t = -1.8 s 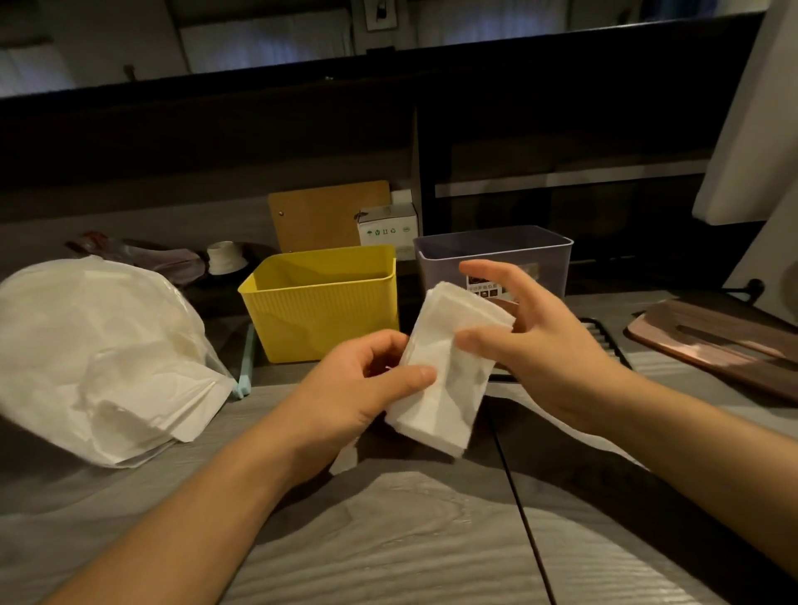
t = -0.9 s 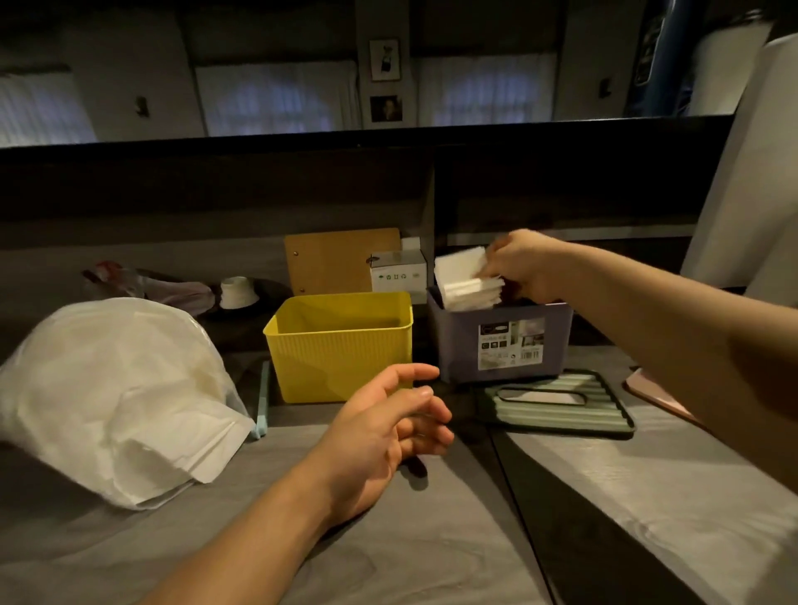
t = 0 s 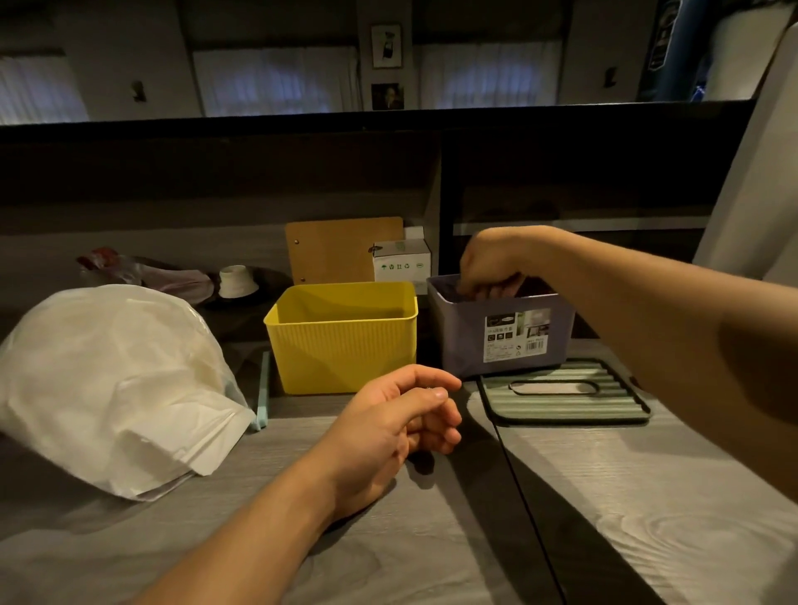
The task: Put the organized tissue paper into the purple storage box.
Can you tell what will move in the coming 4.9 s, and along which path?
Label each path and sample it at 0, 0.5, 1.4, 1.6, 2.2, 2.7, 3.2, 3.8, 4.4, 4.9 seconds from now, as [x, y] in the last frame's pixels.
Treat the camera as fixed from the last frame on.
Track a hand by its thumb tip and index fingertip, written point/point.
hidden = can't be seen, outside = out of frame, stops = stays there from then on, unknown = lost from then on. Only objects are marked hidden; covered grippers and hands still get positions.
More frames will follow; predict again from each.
stack of white tissues: [193, 430] [193, 430] [193, 430] [193, 430] [193, 430] [184, 422] [175, 415] [346, 427] [426, 409] [413, 419]
clear plastic bag of tissues: [118, 387] [118, 387] [118, 387] [118, 387] [118, 387] [96, 375] [103, 374] [110, 381] stops
left hand: [442, 393]/[462, 387] [442, 392]/[457, 379] [443, 394]/[458, 379] [441, 394]/[457, 383] [387, 386]/[420, 399] [142, 501]/[159, 520] [128, 473]/[146, 500] [301, 462]/[275, 376] [368, 393]/[375, 369] [388, 398]/[399, 365]
right hand: [463, 292]/[471, 298] [477, 312]/[478, 316] [467, 304]/[468, 308] [469, 316]/[471, 320] [359, 284]/[344, 309] [128, 458]/[132, 346] [175, 395]/[161, 399] [358, 438]/[344, 422] [453, 396]/[430, 376] [408, 401]/[395, 356]

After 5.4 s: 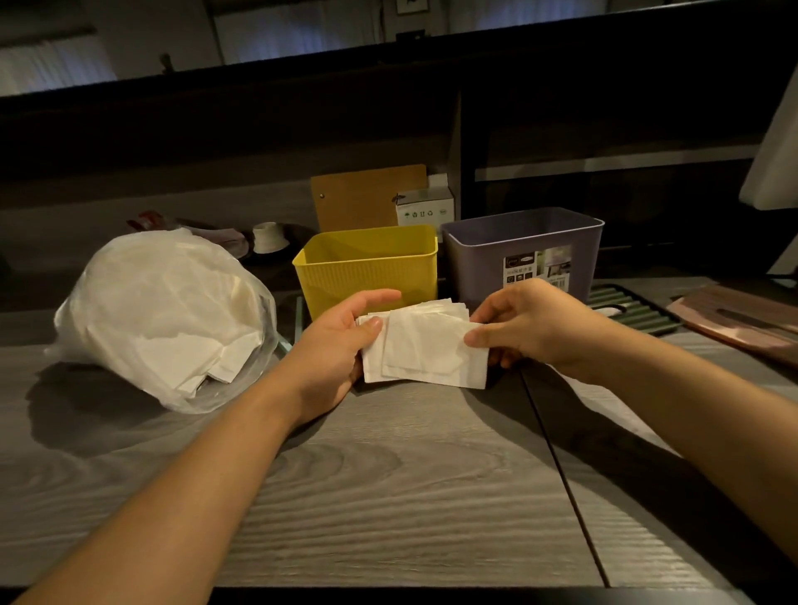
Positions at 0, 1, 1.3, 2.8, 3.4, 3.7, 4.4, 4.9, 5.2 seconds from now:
left hand: [379, 317]/[403, 294] [398, 342]/[404, 283] [397, 342]/[398, 278] [394, 335]/[390, 262] [403, 352]/[397, 259] [399, 343]/[402, 274] [420, 332]/[428, 322] [412, 325]/[405, 291] [406, 346]/[411, 297]
right hand: [461, 337]/[464, 332] [443, 317]/[437, 270] [444, 330]/[423, 272] [439, 338]/[422, 290] [444, 341]/[428, 274] [441, 341]/[425, 287] [434, 325]/[435, 271] [427, 324]/[429, 228] [440, 335]/[429, 256]

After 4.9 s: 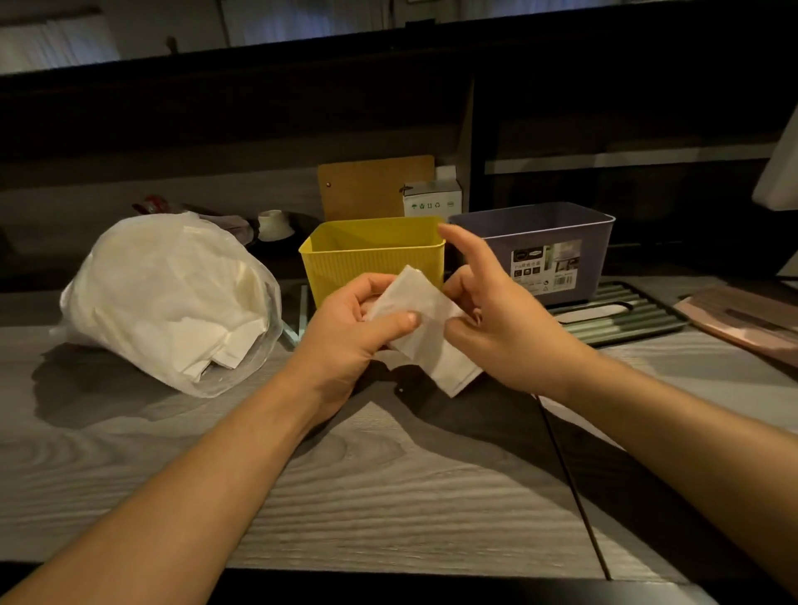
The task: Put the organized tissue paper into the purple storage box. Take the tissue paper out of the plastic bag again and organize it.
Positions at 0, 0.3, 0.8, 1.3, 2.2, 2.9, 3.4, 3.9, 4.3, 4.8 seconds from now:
stack of white tissues: [424, 329] [425, 327] [426, 341] [428, 337] [423, 303] [489, 202] [495, 228] [485, 216] [484, 236] hidden
left hand: [418, 316]/[412, 282] [411, 338]/[418, 288] [420, 329]/[410, 321] [418, 318]/[411, 323] [400, 300]/[401, 297] [406, 290]/[423, 301] [404, 301]/[423, 309] [411, 310]/[427, 318] [410, 310]/[426, 316] [409, 305]/[422, 308]
right hand: [434, 316]/[439, 218] [446, 327]/[438, 248] [440, 338]/[437, 321] [449, 323]/[444, 315] [446, 307]/[430, 291] [491, 195]/[487, 199] [501, 226]/[491, 223] [491, 217]/[470, 216] [515, 249]/[487, 251] [479, 209]/[468, 213]

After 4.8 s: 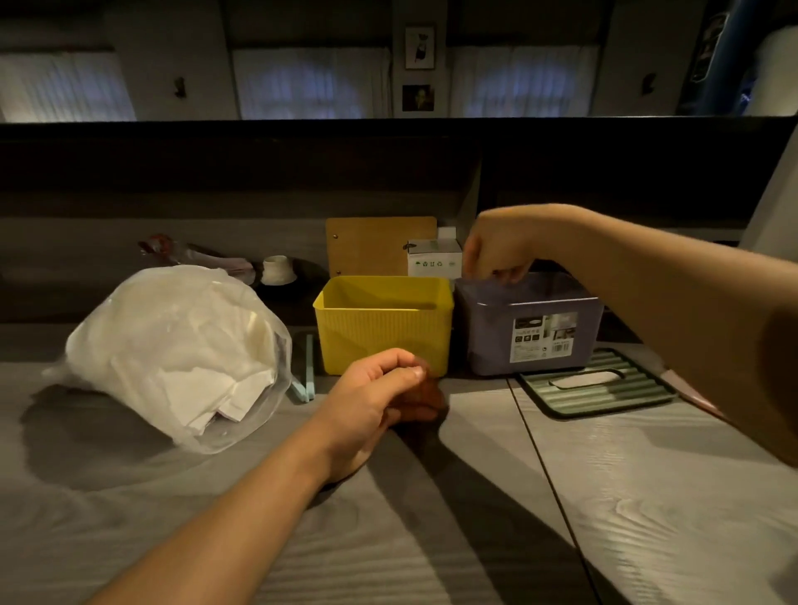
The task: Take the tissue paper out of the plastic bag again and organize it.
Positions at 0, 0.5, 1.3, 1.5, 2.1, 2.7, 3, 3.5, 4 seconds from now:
bunch of white tissues: hidden hidden hidden hidden [409, 413] [420, 426] [430, 388] [430, 382] [436, 382]
clear plastic bag of tissues: [180, 354] [180, 354] [158, 342] [156, 342] [176, 347] stops
left hand: [421, 372]/[433, 375] [314, 456]/[328, 421] [248, 451]/[265, 429] [241, 449]/[260, 442] [338, 444]/[350, 415] [400, 428]/[433, 389] [417, 395]/[409, 406] [394, 380]/[408, 346] [398, 366]/[416, 356]
right hand: [483, 279]/[472, 281] [253, 363]/[235, 343] [182, 351]/[207, 335] [200, 339]/[210, 338] [434, 373]/[426, 360] [465, 418]/[430, 393] [472, 406]/[442, 380] [469, 372]/[467, 364] [469, 361]/[467, 356]

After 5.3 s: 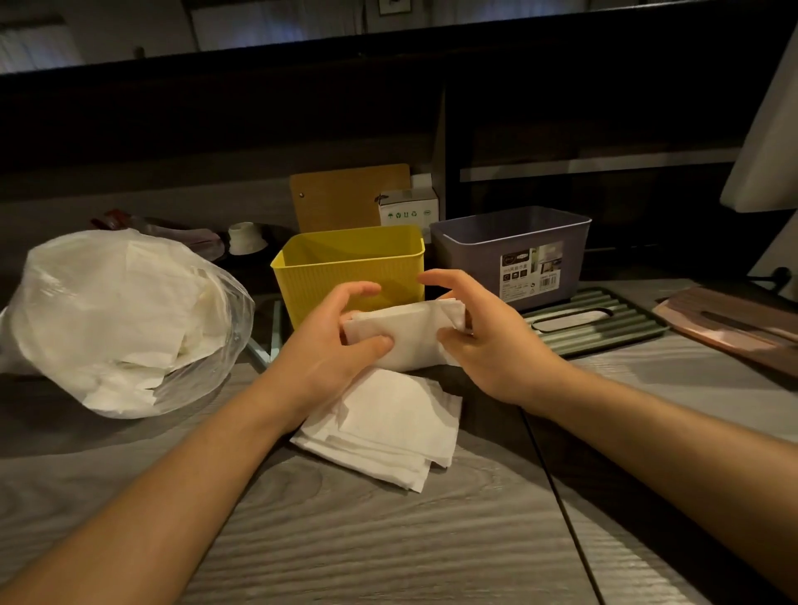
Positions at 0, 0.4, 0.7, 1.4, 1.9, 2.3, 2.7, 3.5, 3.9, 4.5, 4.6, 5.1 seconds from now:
bunch of white tissues: [404, 334] [386, 329] [386, 328] [390, 326] [400, 337] [393, 333] [385, 325] [372, 324] [382, 328] stops
loose pile of white tissues: [384, 425] [384, 425] [376, 425] [403, 410] [412, 430] stops
left hand: [392, 336]/[385, 287] [375, 336]/[370, 325] [374, 333]/[371, 324] [366, 323]/[376, 318] [355, 303]/[381, 313] [374, 326]/[381, 318] [360, 318]/[367, 312] [349, 312]/[355, 307] [357, 314]/[361, 309] [358, 326]/[368, 313] [361, 321]/[369, 313] [364, 321]/[371, 314]
right hand: [435, 328]/[413, 270] [385, 420]/[375, 365] [405, 388]/[401, 376] [442, 356]/[439, 347] [431, 308]/[425, 302] [422, 299]/[423, 295] [406, 357]/[407, 309] [428, 337]/[412, 327] [458, 267]/[449, 249] [426, 356]/[409, 329] [420, 366]/[415, 350] [420, 361]/[418, 340]

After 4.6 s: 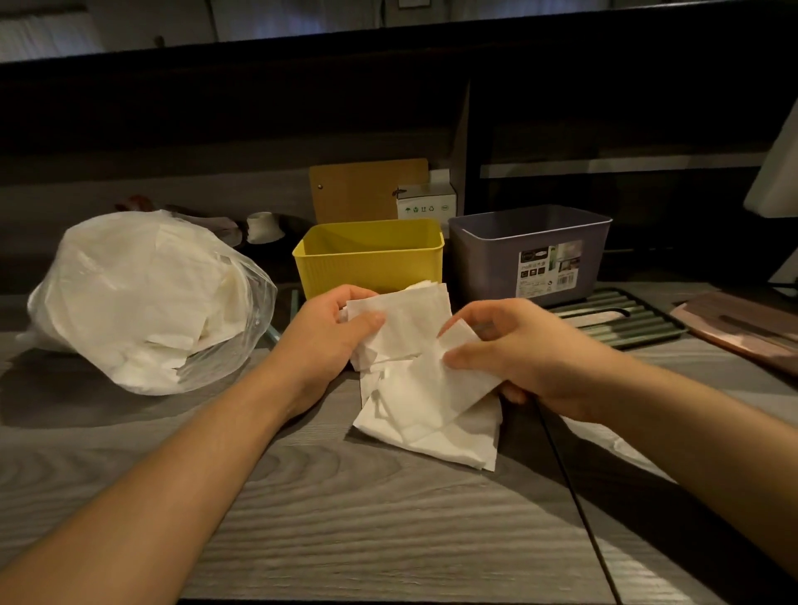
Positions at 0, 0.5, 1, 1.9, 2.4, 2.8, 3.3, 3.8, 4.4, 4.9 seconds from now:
bunch of white tissues: [399, 323] [401, 324] [402, 325] [413, 328] [423, 327] [415, 328] [406, 329] [389, 317] [391, 318] [394, 312]
loose pile of white tissues: [430, 424] [430, 424] [430, 424] [430, 424] [430, 424] [430, 424] [430, 424] [429, 420] [411, 400] [408, 370]
left hand: [380, 312]/[387, 304] [382, 312]/[390, 305] [385, 313]/[392, 306] [372, 275]/[404, 297] [382, 304]/[405, 298] [399, 320]/[403, 297] [380, 270]/[416, 291] [368, 317]/[372, 282] [369, 316]/[376, 281] [385, 311]/[391, 289]
right hand: [437, 357]/[433, 341] [437, 352]/[437, 331] [441, 379]/[422, 343] [442, 310]/[432, 287] [477, 301]/[469, 294] [450, 305]/[448, 289] [398, 351]/[401, 348] [438, 435]/[426, 394] [415, 399]/[416, 358] [421, 375]/[411, 346]

